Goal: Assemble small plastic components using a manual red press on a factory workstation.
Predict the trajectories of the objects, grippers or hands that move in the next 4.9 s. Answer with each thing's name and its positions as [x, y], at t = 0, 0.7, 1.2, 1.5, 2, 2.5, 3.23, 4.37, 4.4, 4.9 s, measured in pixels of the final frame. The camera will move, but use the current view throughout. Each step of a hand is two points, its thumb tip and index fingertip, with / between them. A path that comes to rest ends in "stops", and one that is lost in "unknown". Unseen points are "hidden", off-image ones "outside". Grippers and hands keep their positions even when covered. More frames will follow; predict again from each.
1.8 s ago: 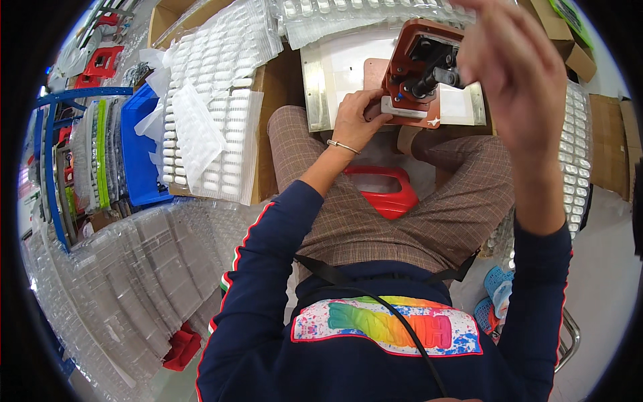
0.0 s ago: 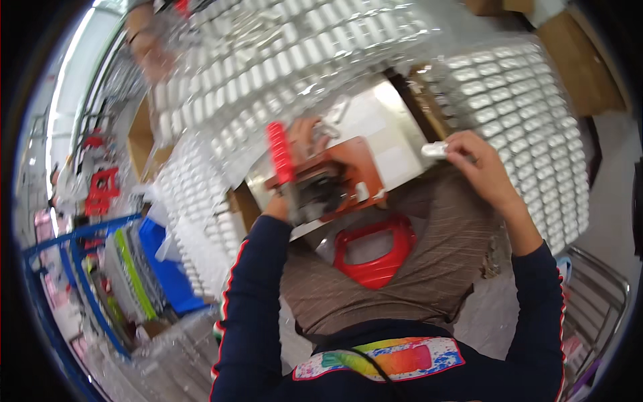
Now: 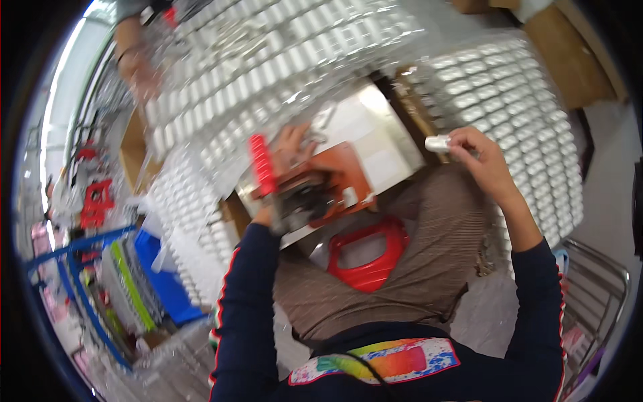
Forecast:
press lever with red handle: [263, 167] [263, 167] [263, 167] [263, 167] [263, 167] [298, 229] [280, 143] [260, 170] stops
white oval plastic component: [438, 144] [551, 107] hidden hidden hidden hidden hidden hidden hidden hidden
white oval plastic component: [314, 138] [293, 184] [280, 214] [300, 209] [333, 199] [334, 200] [332, 200] [489, 116] [504, 112] [537, 105]
white oval plastic component: [325, 117] [325, 117] [325, 117] [325, 117] [325, 117] [325, 117] [325, 117] [325, 117] [325, 117] [311, 167]
left hand: [315, 145]/[307, 128] [257, 198]/[251, 191] [286, 216]/[277, 201] [305, 215]/[300, 201] [337, 206]/[323, 194] [324, 212]/[304, 198] [307, 208]/[304, 194] [314, 137]/[311, 132] [315, 138]/[312, 132] [260, 193]/[255, 182]
right hand: [455, 149]/[453, 146] [558, 108]/[558, 107] [553, 102]/[550, 90] [494, 96]/[488, 82] [329, 106]/[315, 95] [247, 227]/[242, 211] [202, 106]/[215, 108] [497, 125]/[496, 120] [512, 121]/[512, 116] [538, 108]/[538, 108]

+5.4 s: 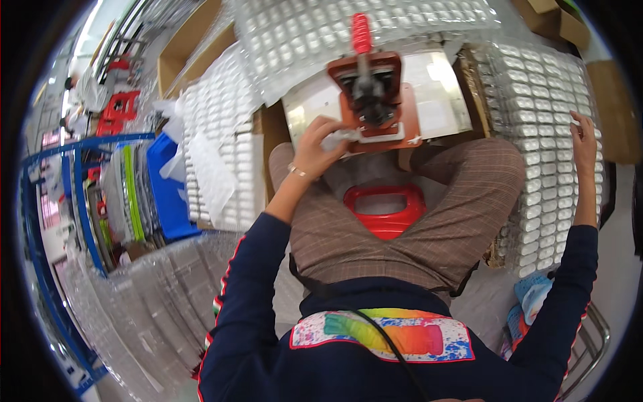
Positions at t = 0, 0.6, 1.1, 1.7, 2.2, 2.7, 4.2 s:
press lever with red handle: [361, 36] [361, 34] [353, 48] [319, 142] [385, 59] [338, 125] [363, 122]
white oval plastic component: [345, 136] [379, 133] [382, 133] [383, 135] [383, 135] [383, 135] [369, 131]
left hand: [344, 141]/[345, 127] [374, 138]/[368, 122] [379, 142]/[364, 124] [376, 138]/[366, 130] [377, 138]/[364, 131] [372, 137]/[364, 126] [373, 141]/[362, 122]
right hand: [573, 125]/[571, 112] [393, 4]/outside outside [312, 67]/[288, 65] outside [302, 64]/[297, 63] [349, 176]/[321, 165]

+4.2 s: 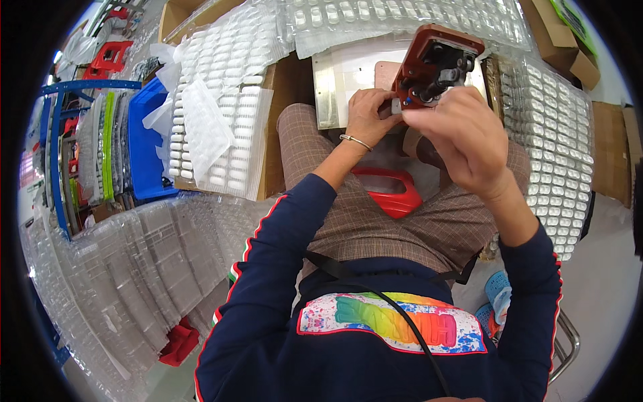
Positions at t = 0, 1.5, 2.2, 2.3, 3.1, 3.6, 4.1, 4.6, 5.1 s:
press lever with red handle: [449, 88] [464, 18] stops
white oval plastic component: [399, 108] [413, 113] [447, 160] [458, 166] [579, 183] hidden hidden hidden hidden
left hand: [399, 118]/[394, 97] [388, 121]/[385, 105] [431, 144]/[442, 140] [443, 148]/[453, 145] [414, 161]/[415, 156] [345, 167]/[346, 160] [306, 183]/[309, 174] [271, 194]/[270, 187] [281, 172]/[253, 154]
right hand: [427, 134]/[414, 112] [424, 121]/[428, 111] [458, 178]/[464, 166] [468, 184]/[477, 174] [574, 185]/[578, 186] [570, 167]/[569, 164] [555, 156]/[555, 146] [530, 161]/[527, 153] [397, 181]/[394, 177]

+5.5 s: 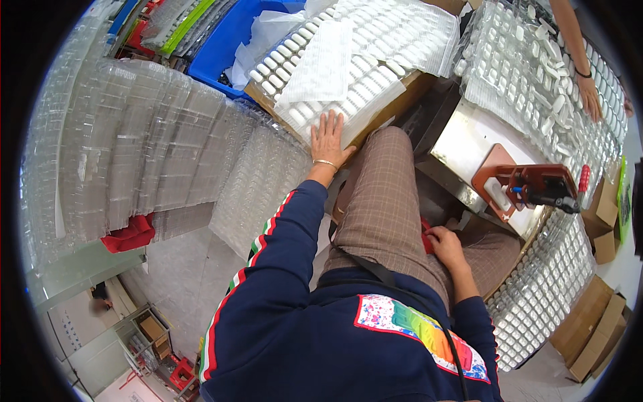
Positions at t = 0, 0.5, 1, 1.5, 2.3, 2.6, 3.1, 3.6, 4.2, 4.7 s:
red plastic stool: [427, 239] [421, 221] [394, 249] [376, 278] [351, 229] stops
right hand: [430, 238]/[429, 233] [404, 249]/[400, 235] [373, 281]/[370, 265] [379, 280]/[379, 271] [406, 212]/[405, 210] [423, 195]/[423, 195] [382, 137]/[383, 135] [361, 195]/[363, 190] [432, 176]/[433, 170] [459, 173]/[461, 165]

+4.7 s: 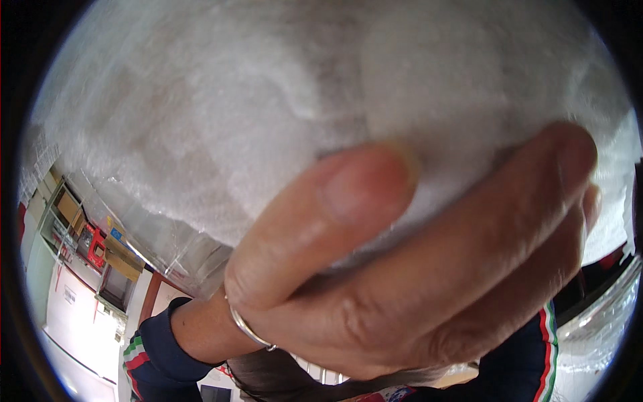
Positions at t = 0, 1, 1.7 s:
left hand: [414, 259]/[497, 271] [342, 256]/[418, 203] [341, 222]/[520, 87]
right hand: [483, 226]/[492, 217] [433, 149]/[444, 146] [401, 133]/[407, 128]

